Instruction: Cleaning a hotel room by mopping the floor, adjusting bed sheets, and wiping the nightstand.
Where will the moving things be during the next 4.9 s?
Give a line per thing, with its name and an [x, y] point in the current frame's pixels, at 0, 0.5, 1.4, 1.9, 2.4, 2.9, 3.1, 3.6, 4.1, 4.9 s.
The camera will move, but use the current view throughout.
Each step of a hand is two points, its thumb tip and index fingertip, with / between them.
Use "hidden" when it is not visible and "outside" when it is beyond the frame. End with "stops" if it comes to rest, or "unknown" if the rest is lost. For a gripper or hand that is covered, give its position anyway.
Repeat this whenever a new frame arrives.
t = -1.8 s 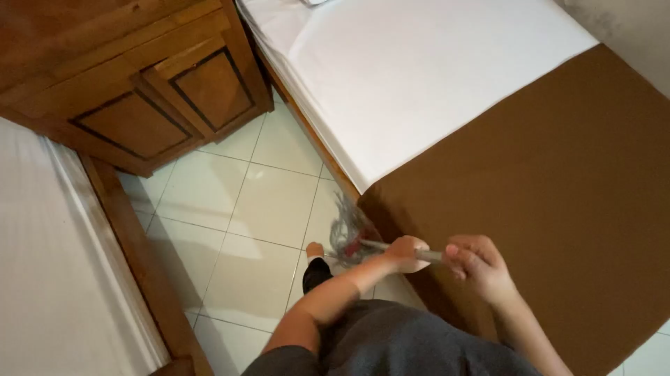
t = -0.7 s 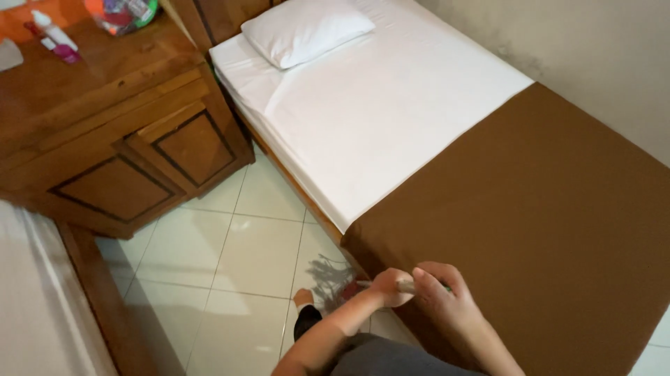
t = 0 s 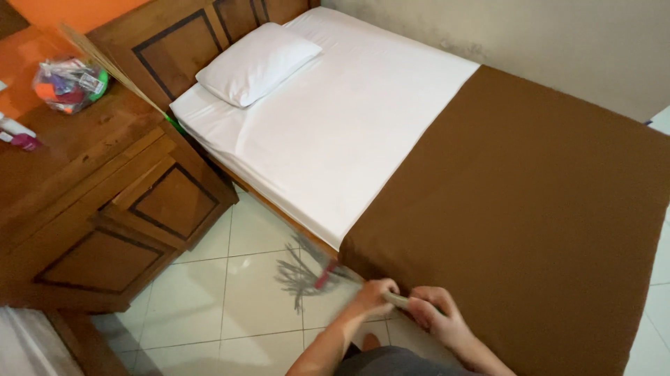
string mop with green handle: [327, 273] [336, 301] [338, 361] outside outside [330, 325] [340, 317] outside [384, 329] [415, 356]
left hand: [394, 302]/[395, 292] [380, 303]/[380, 302] [382, 362]/[383, 351] outside outside [383, 370]/[384, 358] [394, 361]/[396, 352] outside outside/[438, 374] [441, 366]/[437, 361]
right hand: [413, 302]/[419, 317] [362, 323]/[373, 326] outside outside outside outside outside outside outside outside

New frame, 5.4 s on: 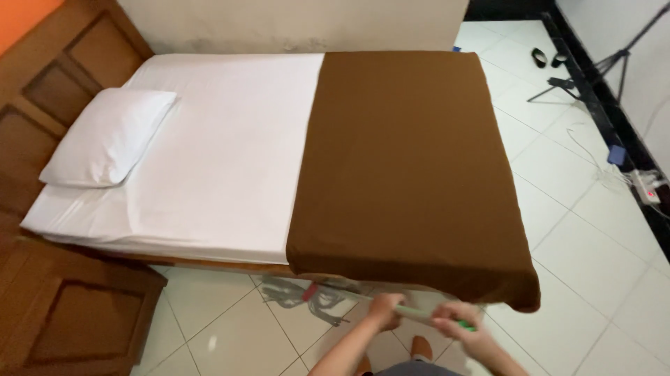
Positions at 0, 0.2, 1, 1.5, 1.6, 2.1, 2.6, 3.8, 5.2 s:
string mop with green handle: [314, 290] [385, 302] [304, 290] [417, 327] [446, 330] [385, 323] [412, 358] outside outside
left hand: [399, 314]/[402, 309] [454, 321]/[461, 318] [357, 321]/[360, 311] [472, 344]/[477, 339] [499, 350]/[502, 342] [443, 339]/[450, 328] [470, 362]/[473, 351] outside outside
right hand: [437, 322]/[443, 330] [461, 314]/[473, 330] [367, 350]/[387, 356] [479, 345]/[500, 364] [494, 342]/[511, 360] [504, 363]/[516, 369] outside outside outside

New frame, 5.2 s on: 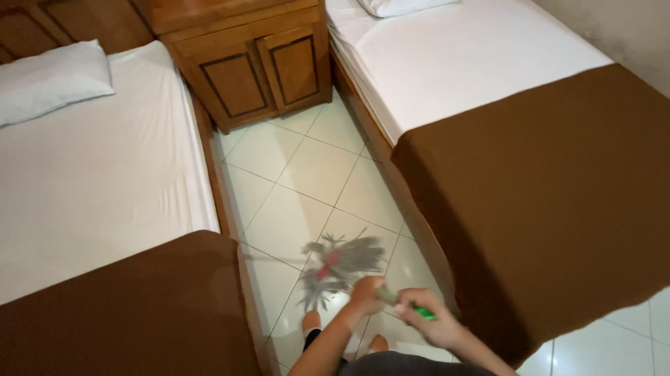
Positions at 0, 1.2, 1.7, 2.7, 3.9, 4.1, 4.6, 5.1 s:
string mop with green handle: [332, 264] [356, 267] [276, 309] [291, 310] [314, 299] [259, 328] [296, 344] outside
left hand: [386, 300]/[384, 293] [405, 304]/[403, 292] [361, 324]/[363, 317] [370, 321]/[372, 311] [373, 321]/[374, 309] [342, 331]/[342, 327] [387, 366]/[392, 354] outside
right hand: [397, 310]/[406, 319] [400, 328]/[420, 330] [401, 319]/[401, 329] [402, 312]/[419, 322] [356, 351]/[379, 345] [347, 356]/[369, 356] outside outside

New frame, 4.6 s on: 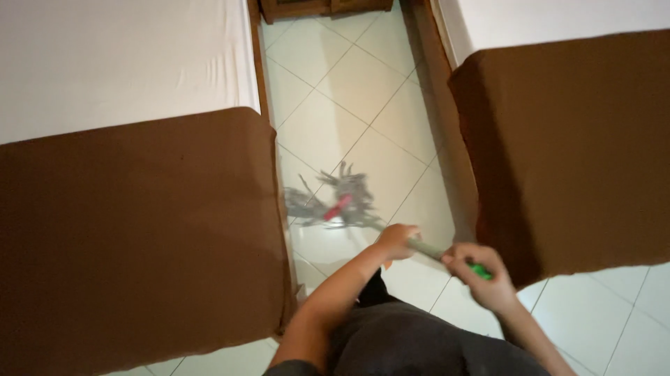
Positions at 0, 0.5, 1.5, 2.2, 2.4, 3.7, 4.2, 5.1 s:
string mop with green handle: [340, 208] [322, 259] [508, 270] [341, 294] [383, 302] outside outside outside
left hand: [412, 249]/[419, 240] [398, 288]/[399, 284] [517, 316]/[514, 302] [407, 309]/[407, 302] [464, 302]/[466, 298] outside outside outside
right hand: [446, 262]/[460, 279] [424, 324]/[444, 337] [526, 361]/[552, 375] [477, 358]/[493, 360] [540, 330]/[542, 340] outside outside outside

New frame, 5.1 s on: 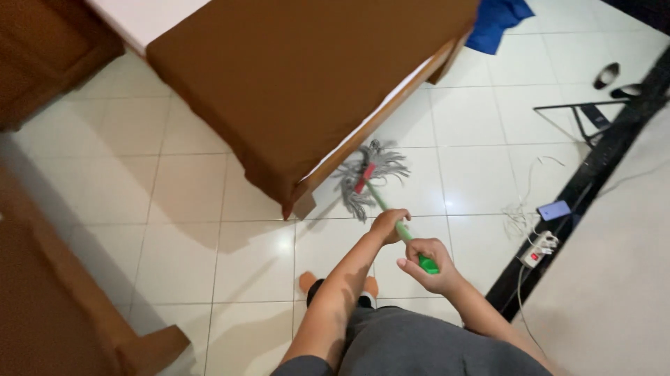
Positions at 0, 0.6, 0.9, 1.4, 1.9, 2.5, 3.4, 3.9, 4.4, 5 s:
string mop with green handle: [366, 180] [361, 212] [425, 117] [404, 142] [457, 48] [491, 87] [560, 6] outside outside outside
left hand: [406, 228]/[408, 219] [431, 241]/[428, 236] [457, 178]/[456, 173] [478, 168]/[476, 167] [480, 111]/[479, 107] [556, 120]/[549, 124] [592, 74]/[592, 73] [562, 56]/[562, 54] [579, 59]/[580, 59] [614, 67]/[611, 66]
right hand: [400, 261]/[423, 267] [486, 213]/[496, 234] [476, 179]/[494, 188] [548, 116]/[562, 130] [511, 96]/[528, 102] [658, 41]/[669, 54] [669, 3]/[668, 13] [617, 8]/[613, 16] [630, 0]/[622, 11] outside

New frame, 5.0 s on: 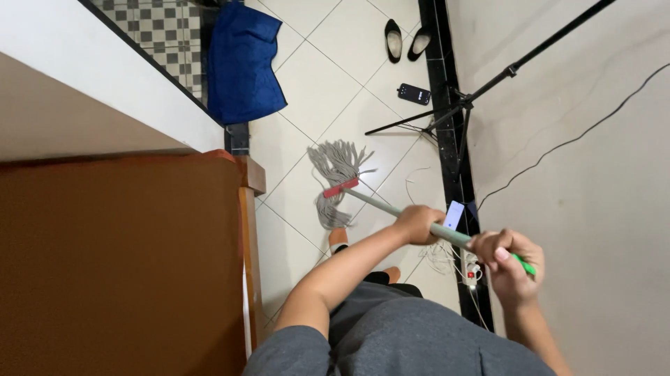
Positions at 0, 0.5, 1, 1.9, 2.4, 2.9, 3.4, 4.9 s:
string mop with green handle: [342, 188] [348, 165] [409, 277] [409, 344] [314, 261] outside outside outside
left hand: [442, 235]/[437, 231] [416, 240]/[414, 234] [493, 318]/[489, 309] [506, 359]/[498, 349] [396, 290]/[396, 284] outside outside outside
right hand: [502, 251]/[500, 264] [448, 286]/[449, 297] outside outside outside outside outside outside

